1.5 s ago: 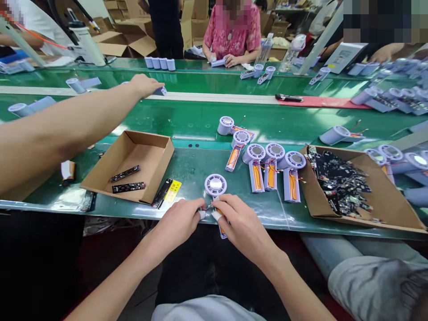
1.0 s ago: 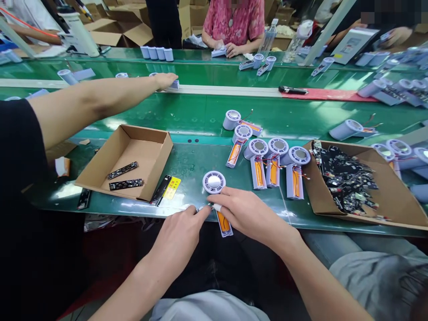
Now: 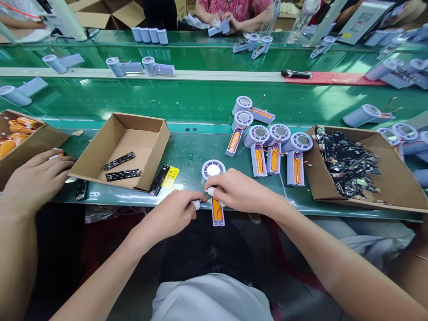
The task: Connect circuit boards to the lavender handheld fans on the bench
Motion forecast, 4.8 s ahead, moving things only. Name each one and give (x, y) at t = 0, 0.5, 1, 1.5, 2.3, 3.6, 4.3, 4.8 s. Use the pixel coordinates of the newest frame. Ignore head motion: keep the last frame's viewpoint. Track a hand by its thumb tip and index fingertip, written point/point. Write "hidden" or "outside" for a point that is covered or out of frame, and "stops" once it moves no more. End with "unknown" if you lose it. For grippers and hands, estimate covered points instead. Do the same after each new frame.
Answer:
lavender handheld fan: (215, 187) (211, 187) (210, 187) (209, 186) (208, 186) (210, 186) (212, 176) (213, 173)
black circuit board: (199, 201) (186, 200) (186, 192) (184, 193) (188, 196) (225, 207) (237, 205) (233, 206)
left hand: (192, 206)/(209, 203) (191, 196)/(195, 192) (188, 195)/(193, 185) (193, 192)/(194, 187) (195, 196)/(192, 191) (210, 195)/(207, 188) (212, 190)/(214, 182) (216, 188)/(214, 177)
right hand: (216, 189)/(211, 196) (215, 191)/(210, 194) (210, 185)/(210, 195) (205, 185)/(208, 191) (205, 191)/(204, 191) (222, 188)/(217, 182) (234, 188)/(225, 180) (231, 188)/(227, 178)

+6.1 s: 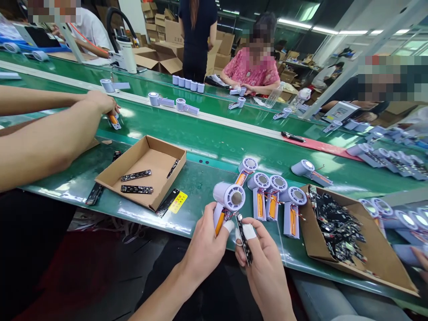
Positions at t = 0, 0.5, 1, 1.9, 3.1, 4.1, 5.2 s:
lavender handheld fan: (226, 206) (228, 208) (232, 208) (224, 213) (210, 200) (206, 179) (206, 179)
black circuit board: (243, 239) (239, 235) (244, 236) (238, 235) (217, 225) (213, 185) (213, 185)
lavender handheld fan: (245, 171) (245, 171) (245, 171) (245, 171) (245, 171) (242, 171) (233, 202)
black circuit board: (136, 176) (136, 176) (136, 176) (136, 176) (136, 176) (140, 174) (216, 215)
left hand: (227, 220)/(226, 209) (226, 215)/(226, 214) (226, 214)/(228, 215) (219, 213)/(224, 215) (205, 205)/(205, 200) (137, 178)/(137, 176) (225, 217)/(222, 208)
right hand: (244, 227)/(242, 222) (233, 237)/(238, 222) (235, 242)/(241, 222) (237, 246)/(239, 222) (206, 240)/(212, 204) (223, 183)/(225, 174) (244, 214)/(230, 202)

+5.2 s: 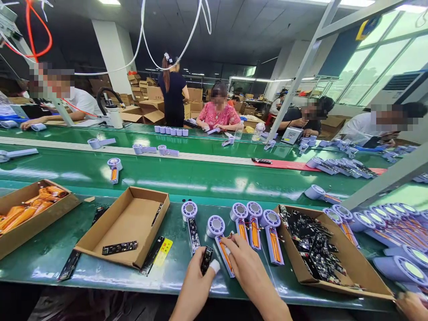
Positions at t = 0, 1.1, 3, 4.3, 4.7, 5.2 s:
lavender handheld fan: (220, 241) (214, 248) (214, 249) (213, 257) stops
black circuit board: (206, 260) (192, 257) (196, 256) (200, 259) stops
left hand: (216, 260)/(213, 250) (211, 255)/(209, 261) (195, 266)/(198, 254) (203, 262)/(210, 267) (201, 263)/(207, 267) (199, 266)/(205, 259)
right hand: (235, 251)/(220, 240) (217, 258)/(206, 257) (210, 254)/(209, 253) (213, 254)/(207, 257) (220, 259)/(214, 244) (224, 262)/(217, 259)

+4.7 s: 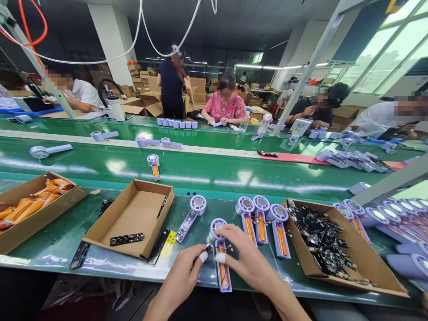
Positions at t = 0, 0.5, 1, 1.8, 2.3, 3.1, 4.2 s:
left hand: (206, 255)/(213, 258) (205, 257)/(210, 251) (203, 259)/(211, 250) (203, 255)/(211, 253) (209, 253)/(216, 255) (207, 252)/(206, 241) (208, 256)/(215, 248)
right hand: (225, 251)/(219, 236) (229, 254)/(222, 251) (233, 258)/(222, 252) (221, 252)/(211, 249) (218, 258)/(209, 253) (220, 249)/(214, 250) (221, 248)/(218, 253)

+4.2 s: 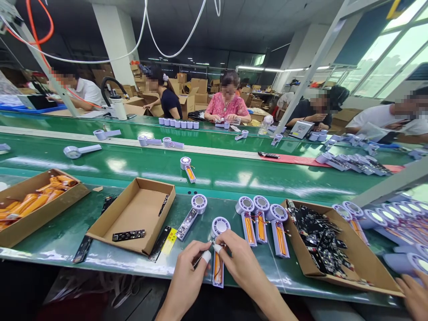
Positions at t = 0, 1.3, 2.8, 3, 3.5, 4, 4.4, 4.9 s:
lavender handheld fan: (187, 168) (187, 168) (187, 168) (187, 168) (187, 168) (218, 172) (222, 186) (233, 209)
left hand: (208, 253)/(215, 246) (200, 261)/(218, 243) (207, 261)/(217, 246) (208, 261)/(217, 244) (207, 256)/(218, 246) (207, 252)/(211, 244) (206, 250)/(209, 244) (207, 255)/(212, 252)
right hand: (221, 247)/(218, 251) (222, 242)/(220, 243) (222, 245)/(220, 254) (221, 246)/(218, 253) (219, 246)/(210, 248) (219, 194)/(219, 190) (217, 191)/(220, 187) (230, 252)/(225, 240)

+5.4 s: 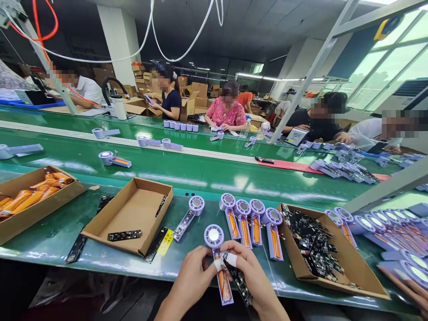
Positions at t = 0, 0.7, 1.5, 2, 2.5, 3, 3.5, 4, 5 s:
lavender handheld fan: (218, 257) (210, 245) (211, 250) (212, 248) (206, 240) (205, 240) (203, 239) (210, 235) (212, 226)
black circuit board: (237, 278) (236, 256) (224, 278) (225, 270) (215, 263) (212, 268) (209, 268) (211, 255) (215, 239)
left hand: (221, 259)/(220, 259) (212, 249)/(205, 237) (205, 250)/(207, 244) (212, 250)/(210, 242) (204, 247)/(200, 236) (205, 245)/(199, 236) (201, 244)/(197, 234) (211, 244)/(208, 237) (184, 240)/(187, 225)
right hand: (226, 254)/(222, 252) (228, 254)/(226, 238) (218, 259)/(216, 282) (222, 266)/(213, 262) (226, 271)/(222, 243) (296, 245)/(281, 243) (365, 274)/(352, 247) (208, 269)/(212, 243) (211, 252)/(218, 229)

